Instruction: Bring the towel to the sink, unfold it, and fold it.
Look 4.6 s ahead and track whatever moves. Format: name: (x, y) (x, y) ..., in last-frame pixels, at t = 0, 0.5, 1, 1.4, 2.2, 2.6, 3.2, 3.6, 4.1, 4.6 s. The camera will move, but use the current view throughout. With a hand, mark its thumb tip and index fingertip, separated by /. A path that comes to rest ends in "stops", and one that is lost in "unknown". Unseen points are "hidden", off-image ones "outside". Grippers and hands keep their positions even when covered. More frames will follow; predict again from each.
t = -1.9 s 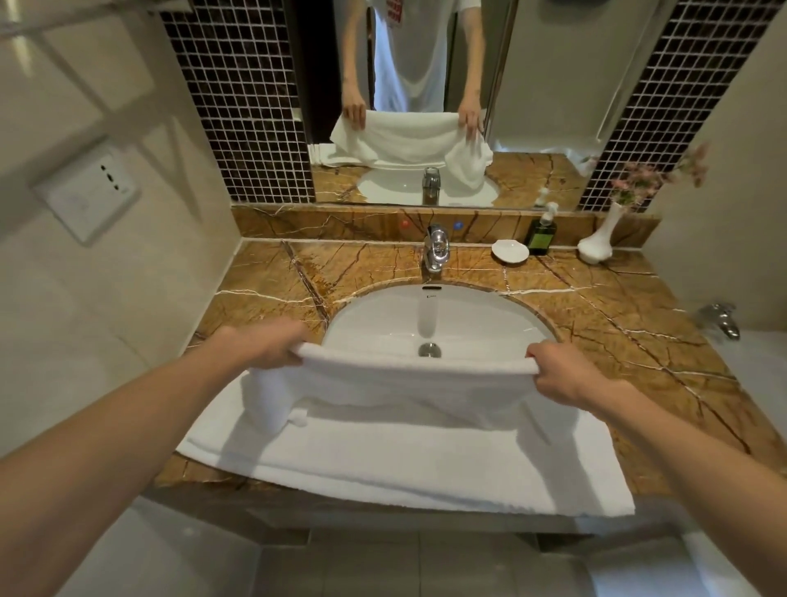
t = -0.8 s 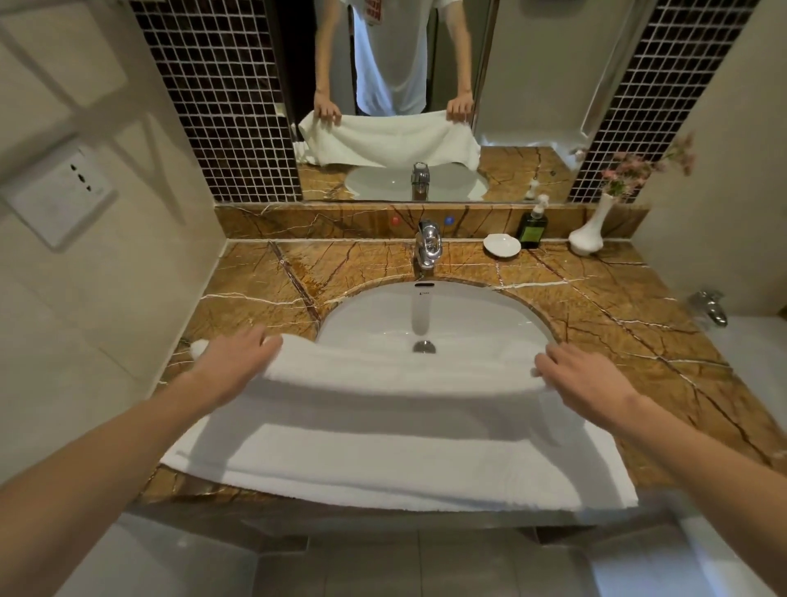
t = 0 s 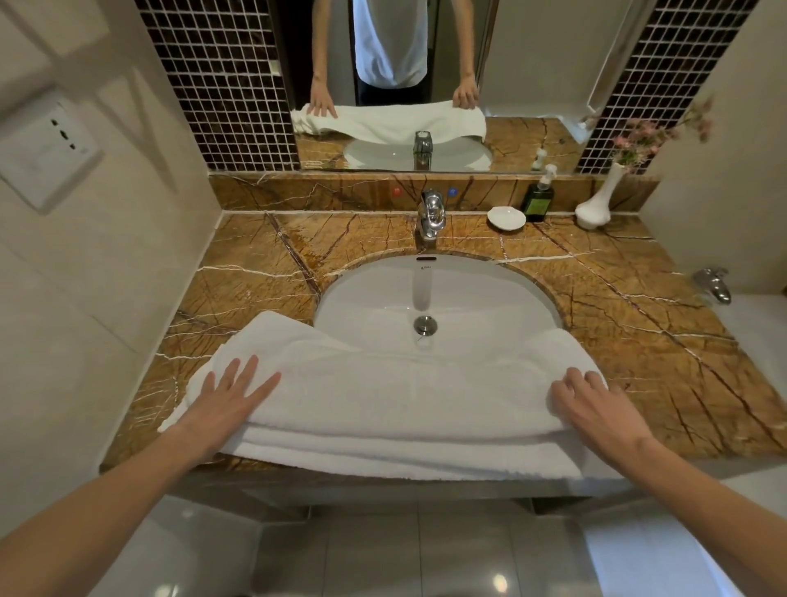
white hand towel: (406, 396) (411, 398) (410, 398) (406, 405) (405, 404) (406, 406) (396, 407) (394, 410) (393, 415) (404, 416)
left hand: (225, 411)/(274, 365) (223, 410)/(273, 362) (177, 408)/(250, 354) (163, 433)/(249, 374) (304, 398)/(305, 354) (300, 413)/(296, 367) (292, 383)/(281, 344) (301, 387)/(289, 348) (367, 421)/(359, 381) (379, 414)/(351, 386)
right hand: (580, 414)/(558, 382) (625, 434)/(587, 400) (644, 468)/(605, 429) (598, 511)/(579, 478) (523, 424)/(531, 406) (518, 440)/(521, 402) (487, 419)/(487, 375) (477, 421)/(476, 375) (416, 370)/(415, 360) (405, 373)/(417, 375)

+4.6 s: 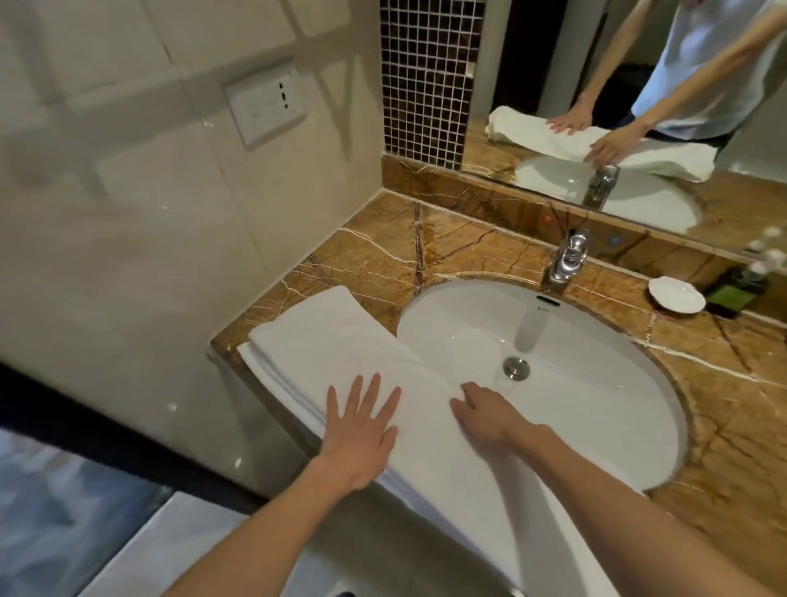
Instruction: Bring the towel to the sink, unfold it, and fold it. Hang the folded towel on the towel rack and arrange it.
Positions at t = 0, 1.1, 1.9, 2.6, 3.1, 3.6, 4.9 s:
white hand towel: (430, 437) (442, 434) (446, 418) (437, 349) (379, 219) (313, 64) outside
left hand: (403, 419)/(398, 381) (419, 441)/(390, 422) (429, 412)/(401, 369) (396, 299)/(348, 218) (287, 162)/(272, 85) outside outside
right hand: (455, 398)/(466, 407) (461, 394)/(465, 396) (463, 399)/(475, 395) (443, 265)/(414, 270) (421, 114)/(387, 59) outside outside

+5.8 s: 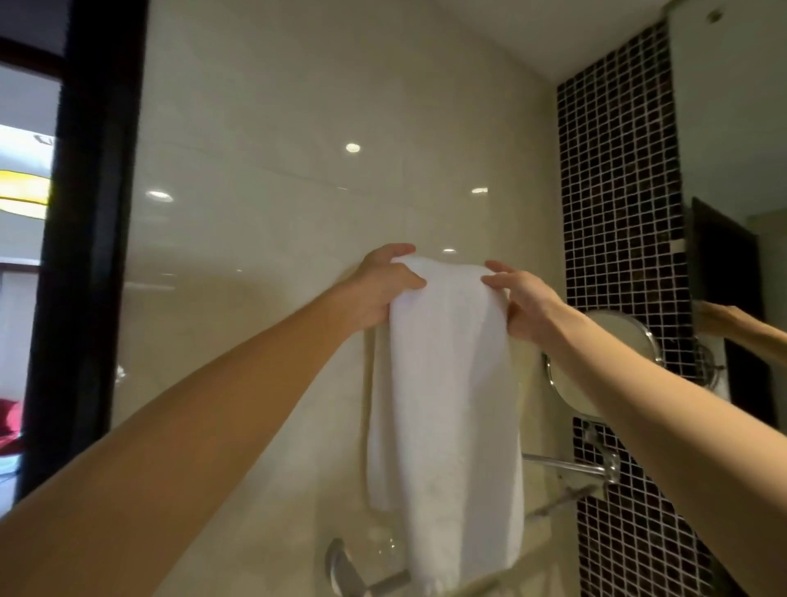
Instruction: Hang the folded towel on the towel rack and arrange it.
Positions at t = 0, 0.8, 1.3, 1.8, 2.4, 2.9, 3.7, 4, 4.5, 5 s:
white hand towel: (453, 406) (480, 556) outside outside outside outside outside outside outside outside
left hand: (422, 287)/(417, 252) (422, 470)/(418, 410) (427, 508)/(411, 494) (418, 510)/(417, 496) (428, 489)/(424, 486) (425, 513)/(418, 499) (437, 550)/(424, 537) (438, 568)/(427, 562) (442, 571)/(426, 565) (436, 574)/(423, 568)
right hand: (482, 283)/(479, 263) (479, 443)/(471, 436) (480, 494)/(483, 498) (498, 511)/(483, 497) (498, 488)/(473, 485) (491, 504)/(473, 472) (492, 529)/(490, 494) (495, 533)/(498, 522) (483, 543)/(467, 512) (472, 559)/(454, 556)

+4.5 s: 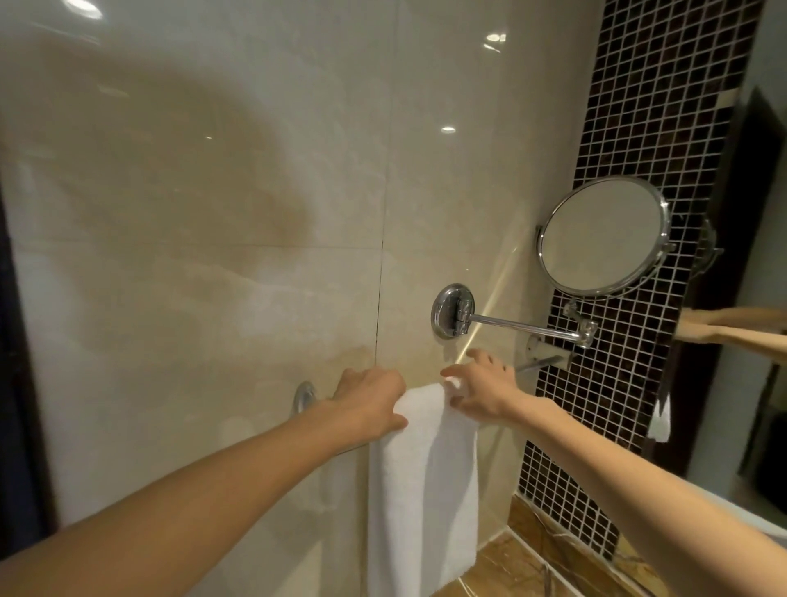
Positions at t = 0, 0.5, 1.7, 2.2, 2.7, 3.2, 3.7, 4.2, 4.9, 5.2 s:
left hand: (407, 411)/(392, 406) (401, 414)/(390, 409) (409, 539)/(350, 490) (420, 584)/(379, 547) (402, 592)/(390, 568) (396, 596)/(387, 586) (401, 589)/outside outside outside outside
right hand: (449, 393)/(437, 368) (437, 406)/(420, 403) (431, 411)/(416, 397) (431, 406)/(416, 397) (432, 408)/(412, 399) (428, 407)/(406, 392) (422, 404)/(404, 389) (417, 410)/(402, 385) (410, 411)/(404, 385) (412, 406)/(399, 388)

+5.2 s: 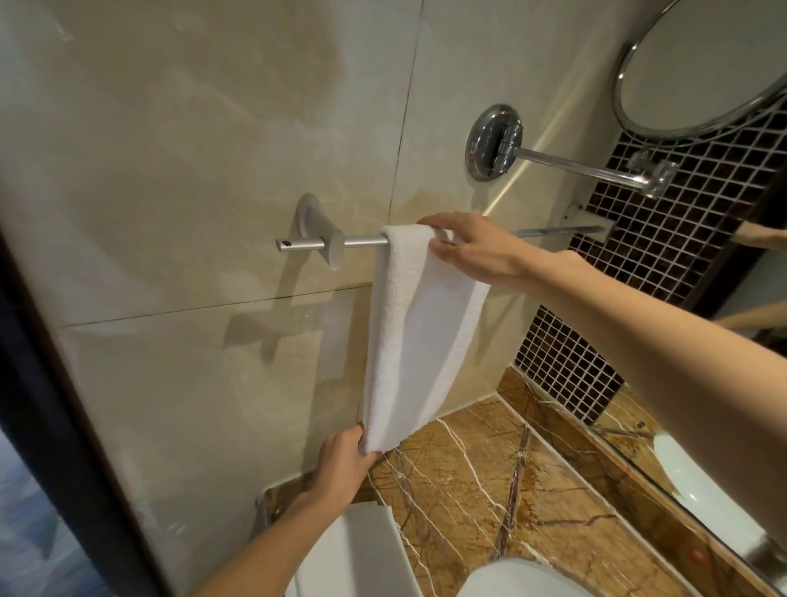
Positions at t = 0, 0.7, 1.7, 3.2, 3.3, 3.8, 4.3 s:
white hand towel: (418, 335) (416, 338) (445, 329) (524, 315) (524, 315) (527, 312) (536, 289)
left hand: (382, 450)/(372, 438) (375, 434)/(363, 427) (411, 414)/(401, 404) (503, 380)/(487, 374) (504, 376)/(488, 370) (497, 367)/(481, 353) (481, 405)/(459, 387)
right hand: (431, 240)/(418, 222) (425, 232)/(415, 215) (465, 226)/(456, 235) (558, 222)/(544, 225) (559, 223)/(546, 221) (573, 250)/(563, 234) (541, 384)/(541, 345)

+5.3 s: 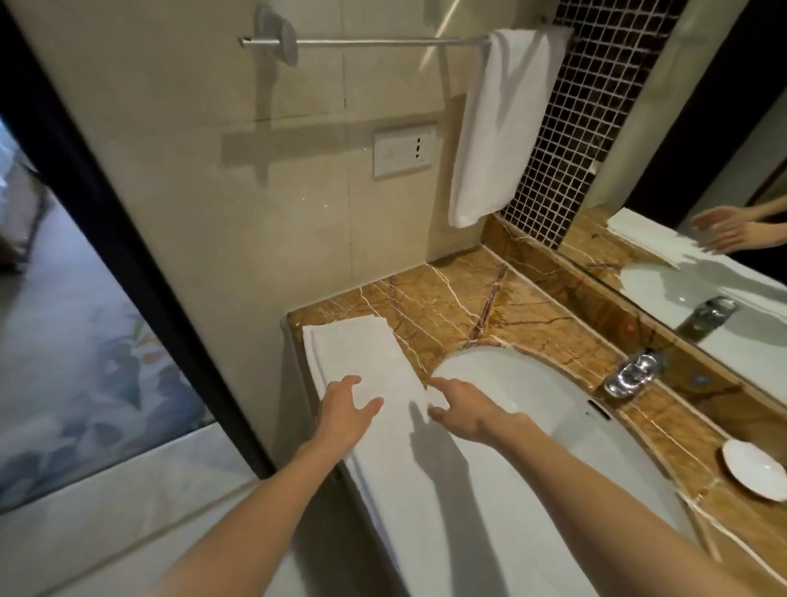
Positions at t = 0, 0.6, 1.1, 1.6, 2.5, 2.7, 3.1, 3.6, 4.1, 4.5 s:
white hand towel with chevron border: (418, 462) (405, 465) (431, 449) (457, 420) (433, 196) (418, 127) outside outside outside (390, 15)
left hand: (382, 395)/(362, 374) (379, 458)/(363, 429) (422, 417)/(411, 371) (457, 358)/(443, 298) (426, 55)/outside outside outside outside outside outside
right hand: (431, 406)/(430, 377) (431, 445)/(438, 436) (443, 401)/(453, 391) (462, 312)/(434, 343) (449, 109)/(430, 132) (420, 52)/(412, 99) outside outside outside outside

